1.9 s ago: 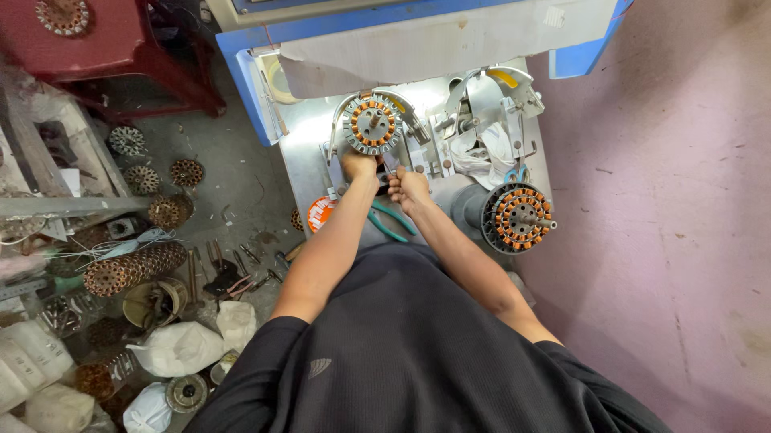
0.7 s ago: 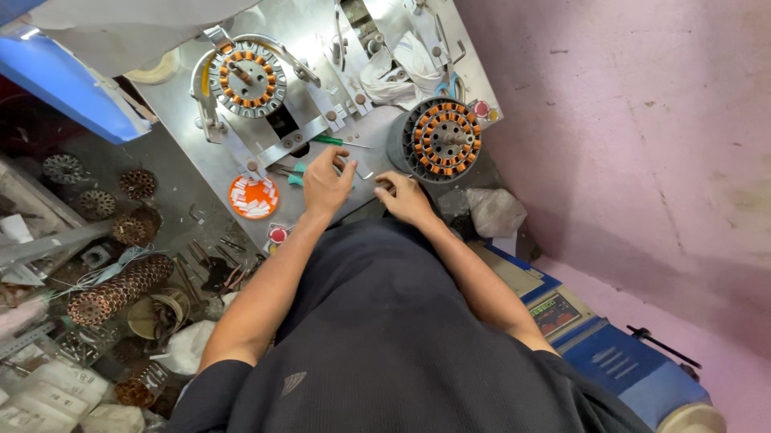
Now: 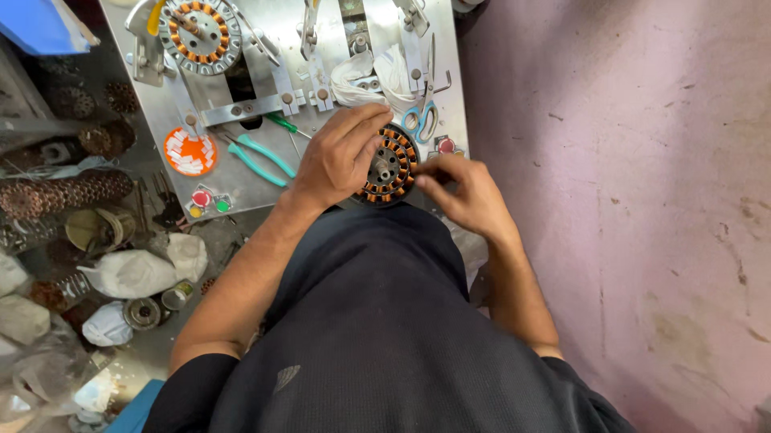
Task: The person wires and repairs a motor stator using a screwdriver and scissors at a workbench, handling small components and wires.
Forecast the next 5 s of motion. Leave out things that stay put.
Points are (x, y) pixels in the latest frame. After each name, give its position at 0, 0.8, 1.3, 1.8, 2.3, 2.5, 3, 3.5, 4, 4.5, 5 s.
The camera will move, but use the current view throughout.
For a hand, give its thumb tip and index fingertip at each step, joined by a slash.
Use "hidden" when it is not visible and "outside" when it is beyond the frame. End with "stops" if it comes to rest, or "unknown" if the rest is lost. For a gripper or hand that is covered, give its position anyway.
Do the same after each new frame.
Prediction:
copper-wound stator with steel shaft: (387, 162) (394, 165) (392, 163) (401, 162) (407, 162) (406, 156) (419, 170) (420, 155) (346, 159) (332, 152) (337, 154)
gray plastic spool: (381, 164) (379, 148) (379, 148) (379, 148) (379, 148) (379, 148) (379, 148) (379, 148) (379, 148) (379, 144) (368, 152)
left hand: (380, 139)/(390, 113) (384, 175)/(382, 130) (400, 177)/(391, 155) (409, 178)/(404, 162) (420, 181)/(404, 134) (420, 164)/(396, 136) (407, 175)/(401, 175) (281, 165)/(280, 168) (167, 192)/(167, 197) (312, 171)/(306, 135) (274, 141)/(267, 140)
right hand: (416, 181)/(415, 169) (406, 170)/(395, 157) (407, 169)/(400, 155) (411, 181)/(410, 167) (431, 167)/(436, 163) (413, 232)/(402, 223) (483, 185)/(506, 74) (413, 213)/(423, 102) (348, 202)/(334, 131) (390, 119)/(385, 105) (400, 133)/(391, 129)

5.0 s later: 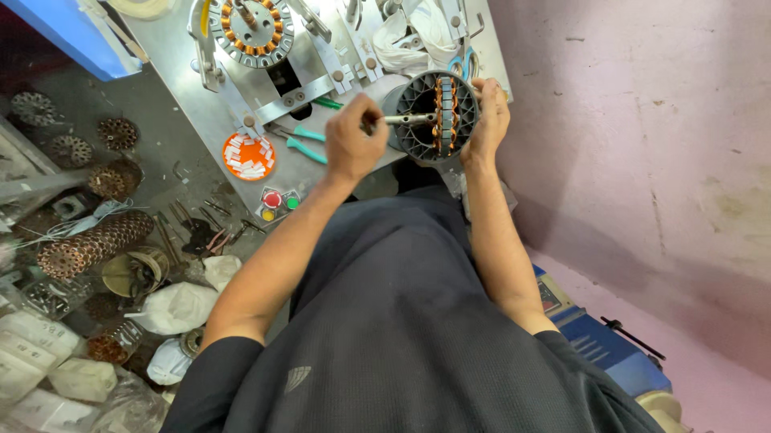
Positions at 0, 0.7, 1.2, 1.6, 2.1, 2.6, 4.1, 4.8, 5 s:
copper-wound stator with steel shaft: (443, 117) (451, 112) (470, 98) (473, 83) (467, 92) (461, 108) stops
left hand: (382, 116)/(376, 116) (438, 118)/(443, 90) (367, 110)/(364, 106) (458, 107)/(458, 104) (446, 101)/(443, 102) (299, 75)/(243, 67) (293, 27)/outside (439, 126)/(425, 100) (489, 110)/(485, 97)
right hand: (494, 82)/(475, 83) (493, 94)/(501, 84) (434, 145)/(436, 122) (447, 154)/(455, 144) (492, 100)/(500, 97) (505, 85)/(510, 86) (505, 79)/(507, 82) (508, 79)/(514, 79) (519, 85)/(527, 84)

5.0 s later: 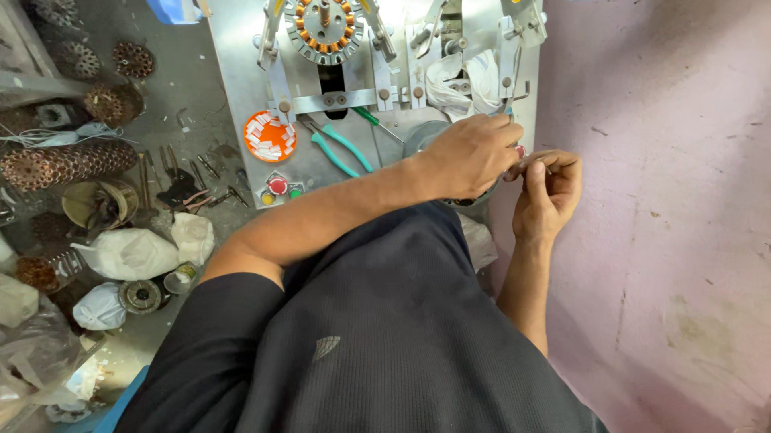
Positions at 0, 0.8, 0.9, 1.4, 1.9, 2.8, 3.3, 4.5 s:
copper-wound stator with steel shaft: (476, 166) (472, 163) (468, 161) (470, 149) (462, 148) (462, 158) stops
left hand: (502, 174)/(502, 161) (548, 119)/(542, 119) (551, 101)/(547, 103) (470, 180)/(479, 147) (467, 171)/(463, 166) (472, 173)/(468, 168) (469, 177)/(469, 171) (478, 178)/(477, 170)
right hand: (536, 161)/(543, 163) (495, 162)/(500, 153) (487, 158)/(493, 146) (507, 174)/(518, 169) (510, 171)/(523, 167) (485, 182)/(489, 177) (489, 171)/(492, 169) (499, 172)/(502, 171)

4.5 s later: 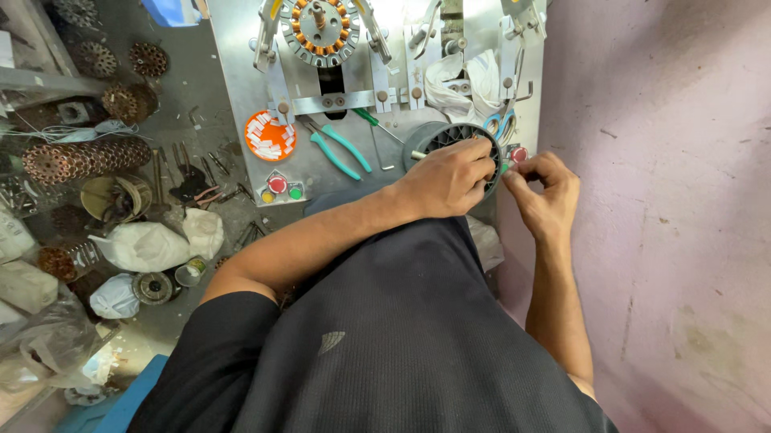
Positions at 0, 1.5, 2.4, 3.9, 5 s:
copper-wound stator with steel shaft: (470, 164) hidden (461, 179) (472, 163) (473, 170)
left hand: (482, 186)/(481, 178) (466, 184)/(471, 177) (475, 162)/(476, 157) (380, 180)/(378, 177) (440, 161)/(435, 161)
right hand: (504, 179)/(507, 178) (499, 188)/(505, 186) (481, 175)/(497, 157) (453, 187)/(492, 161) (502, 178)/(506, 175)

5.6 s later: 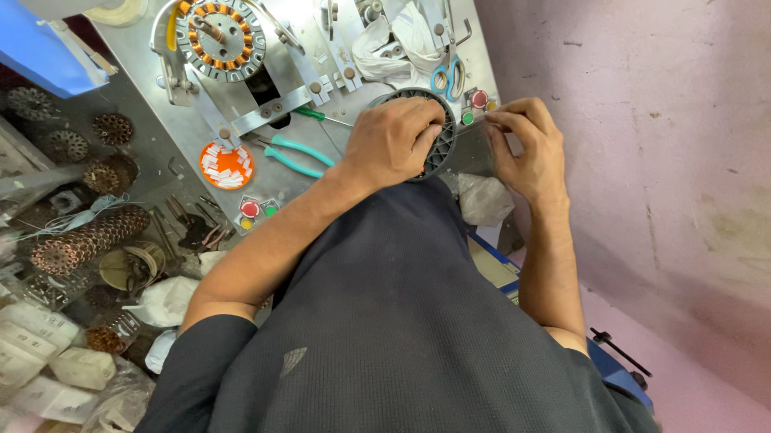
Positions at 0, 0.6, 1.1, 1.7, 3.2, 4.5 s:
copper-wound stator with steel shaft: (422, 135) (409, 117) (416, 135) (420, 133) (423, 134) (426, 129)
left hand: (439, 128)/(437, 122) (486, 128)/(539, 77) (432, 124)/(434, 117) (430, 138)/(421, 138) (435, 140)/(431, 137) (440, 139)/(442, 133)
right hand: (492, 127)/(491, 116) (506, 125)/(507, 120) (495, 132)/(503, 125) (491, 106)/(500, 100) (451, 130)/(454, 121) (449, 149)/(454, 143)

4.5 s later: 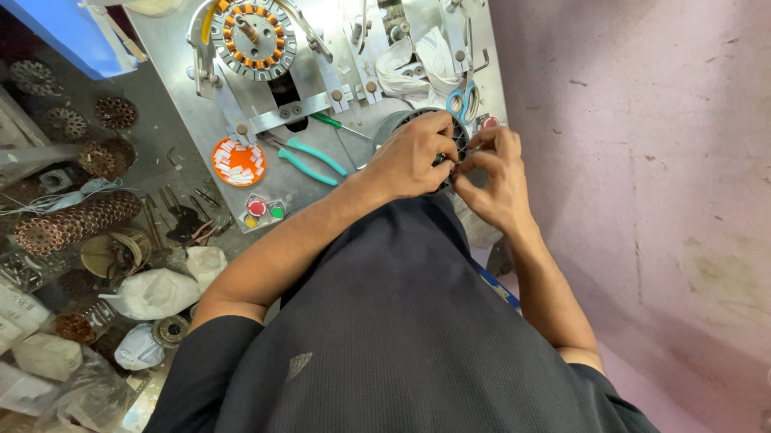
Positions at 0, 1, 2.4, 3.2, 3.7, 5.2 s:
copper-wound stator with steel shaft: (437, 154) (434, 156) (441, 152) (434, 172) (430, 163) (472, 162)
blue-handled scissors: (465, 94) (465, 94) (465, 94) (465, 94) (465, 94) (482, 113)
left hand: (450, 165)/(452, 159) (449, 165)/(452, 159) (455, 165)/(450, 161) (440, 145)/(436, 148) (418, 135)/(416, 137) (450, 155)/(447, 131)
right hand: (456, 175)/(461, 170) (471, 160)/(476, 154) (471, 150)/(474, 149) (455, 161)/(461, 158) (454, 156)/(456, 153) (474, 126)/(476, 129)

